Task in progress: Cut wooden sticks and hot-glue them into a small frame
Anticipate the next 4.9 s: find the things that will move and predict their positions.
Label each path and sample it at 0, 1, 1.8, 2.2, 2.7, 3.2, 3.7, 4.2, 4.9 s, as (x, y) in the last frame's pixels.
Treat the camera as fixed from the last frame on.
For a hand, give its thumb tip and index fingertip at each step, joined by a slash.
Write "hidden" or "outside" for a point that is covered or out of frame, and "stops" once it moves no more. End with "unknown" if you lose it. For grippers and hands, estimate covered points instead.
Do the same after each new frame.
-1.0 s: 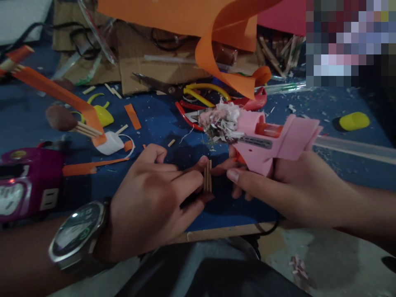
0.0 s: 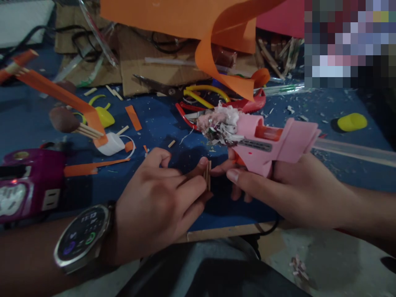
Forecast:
pink hot glue gun: (260, 144) (261, 145) (258, 147) (253, 152) (255, 153) (264, 142) (268, 146) (267, 146) (282, 127)
left hand: (208, 188)/(205, 185) (207, 188)/(209, 176) (207, 189)/(204, 179) (199, 189)/(209, 175) (203, 184)/(211, 173) (201, 187)/(202, 182) (205, 185)/(205, 183) (200, 183)/(203, 184) (200, 186)/(191, 192)
right hand: (226, 170)/(220, 176) (228, 171)/(222, 179) (226, 171)/(240, 190) (225, 181)/(246, 205) (226, 181)/(245, 201) (228, 170)/(231, 184) (226, 182)/(229, 197) (227, 179)/(221, 191) (241, 191)/(227, 188)

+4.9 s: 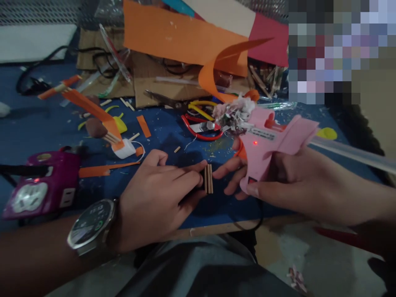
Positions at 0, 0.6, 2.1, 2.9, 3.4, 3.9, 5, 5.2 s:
pink hot glue gun: (265, 138) (293, 146) (310, 150) (310, 153) stops
single short wooden stick: (206, 179) (207, 178) (190, 171) (179, 168) (187, 172) (182, 166) (192, 178) (192, 178)
pair of short wooden sticks: (210, 179) (211, 179) (196, 171) (185, 165) (193, 169) (193, 162) (223, 173) (225, 171)
left hand: (203, 185)/(195, 191) (207, 189)/(202, 182) (196, 184)/(179, 170) (190, 180)/(160, 180) (194, 186)/(174, 181) (193, 183)/(170, 171) (203, 202)/(193, 154) (203, 204)/(195, 159)
right hand: (237, 187)/(226, 185) (257, 192)/(243, 181) (322, 169)/(320, 154) (166, 189)/(188, 201) (173, 190)/(184, 204) (179, 181)/(189, 194) (177, 190)/(194, 174) (178, 185)/(197, 175)

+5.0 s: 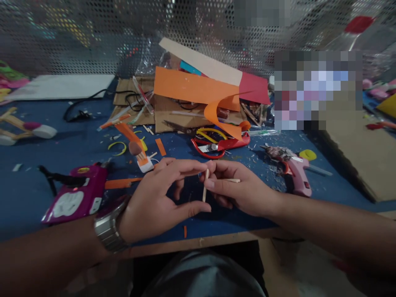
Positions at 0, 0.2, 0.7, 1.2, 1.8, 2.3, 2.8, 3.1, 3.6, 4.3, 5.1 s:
single short wooden stick: (205, 186) (206, 185) (206, 179) (204, 189) hidden hidden (199, 189) (198, 191) (201, 192) (202, 193) (206, 188)
pair of short wooden sticks: (229, 181) (230, 179) (236, 176) (236, 196) (235, 205) (236, 205) (239, 205) (240, 203) (241, 200) stops
left hand: (214, 206)/(205, 167) (214, 208)/(208, 171) (191, 174)/(194, 173) (205, 184)/(199, 188) (215, 201)/(193, 198) (211, 199)/(197, 196) (209, 198)/(200, 194) (207, 202)/(195, 198) (209, 207)/(201, 191) (210, 210)/(206, 185) (209, 203)/(206, 182)
right hand: (196, 192)/(206, 183) (197, 188)/(209, 184) (204, 172)/(203, 176) (201, 195)/(198, 193) (200, 202)/(195, 199) (201, 201)/(194, 200) (204, 201)/(197, 202) (202, 201)/(197, 204) (202, 205)/(200, 206) (201, 208)/(201, 208) (203, 201)/(203, 198)

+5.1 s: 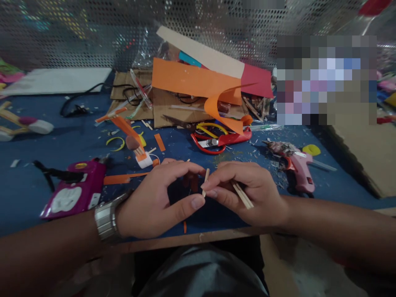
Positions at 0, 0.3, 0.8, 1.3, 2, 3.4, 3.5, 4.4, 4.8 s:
pair of short wooden sticks: (243, 196) (243, 197) (245, 200) (246, 200) (245, 193) (248, 187) (248, 182) (245, 190) (245, 188)
left hand: (208, 199)/(206, 177) (206, 200)/(207, 174) (207, 201)/(206, 179) (211, 209)/(206, 174) (210, 207)/(206, 176) (208, 211)/(204, 171) (207, 206)/(202, 171) (212, 210)/(204, 175) (214, 215)/(203, 173)
right hand: (203, 196)/(202, 193) (203, 199)/(203, 197) (204, 204)/(202, 205) (204, 204)/(206, 207) (203, 193)/(207, 197) (212, 189)/(204, 174) (214, 179)/(213, 170) (200, 197)/(198, 187) (199, 196)/(207, 191)

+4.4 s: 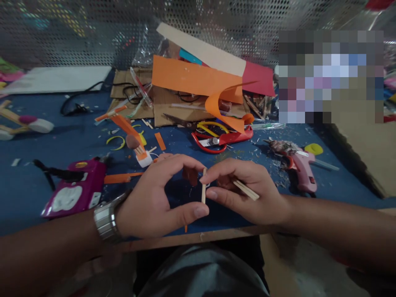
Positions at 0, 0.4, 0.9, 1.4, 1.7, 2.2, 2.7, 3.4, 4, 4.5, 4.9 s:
single short wooden stick: (204, 186) (205, 187) (203, 191) (203, 192) (204, 194) (204, 196) (203, 197) (199, 197) (190, 184) stops
pair of short wooden sticks: (246, 190) (247, 187) (249, 177) (248, 188) (250, 186) (249, 182) (250, 175) (249, 169) (256, 167) (247, 168) (228, 189)
left hand: (213, 210)/(204, 174) (215, 215)/(204, 172) (215, 219)/(204, 175) (212, 222)/(204, 175) (214, 220)/(206, 177) (216, 228)/(207, 179) (212, 236)/(208, 179) (208, 247)/(208, 182) (193, 220)/(199, 167) (192, 220)/(198, 166) (192, 220)/(198, 164)
right hand: (201, 196)/(199, 187) (200, 196)/(208, 190) (204, 179)/(216, 172) (205, 194)/(198, 177) (202, 189)/(204, 192) (205, 179)/(211, 180) (206, 173)/(215, 169) (212, 156)/(216, 159) (226, 147)/(234, 170) (203, 165)/(213, 169) (211, 181)/(197, 184)

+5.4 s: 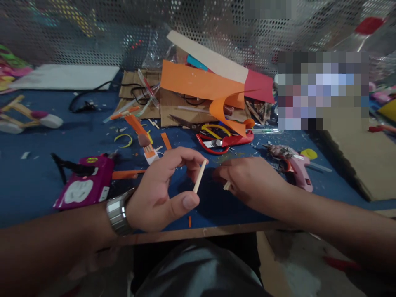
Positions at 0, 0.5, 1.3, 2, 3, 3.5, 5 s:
single short wooden stick: (200, 177) (199, 177) (208, 211) (200, 185) (206, 181) stops
pair of short wooden sticks: (228, 186) (247, 169) (239, 107) (229, 164) (215, 169) (209, 175) (203, 170)
left hand: (205, 210)/(205, 164) (203, 202)/(205, 165) (213, 265)/(215, 191) (205, 216)/(206, 170) (210, 195)/(200, 167) (211, 183)/(203, 165) (199, 171)/(194, 181)
right hand: (230, 179)/(222, 184) (238, 166)/(229, 164) (202, 119)/(203, 97) (225, 170)/(225, 170) (199, 182)/(199, 161) (198, 191)/(211, 174) (214, 166)/(216, 168)

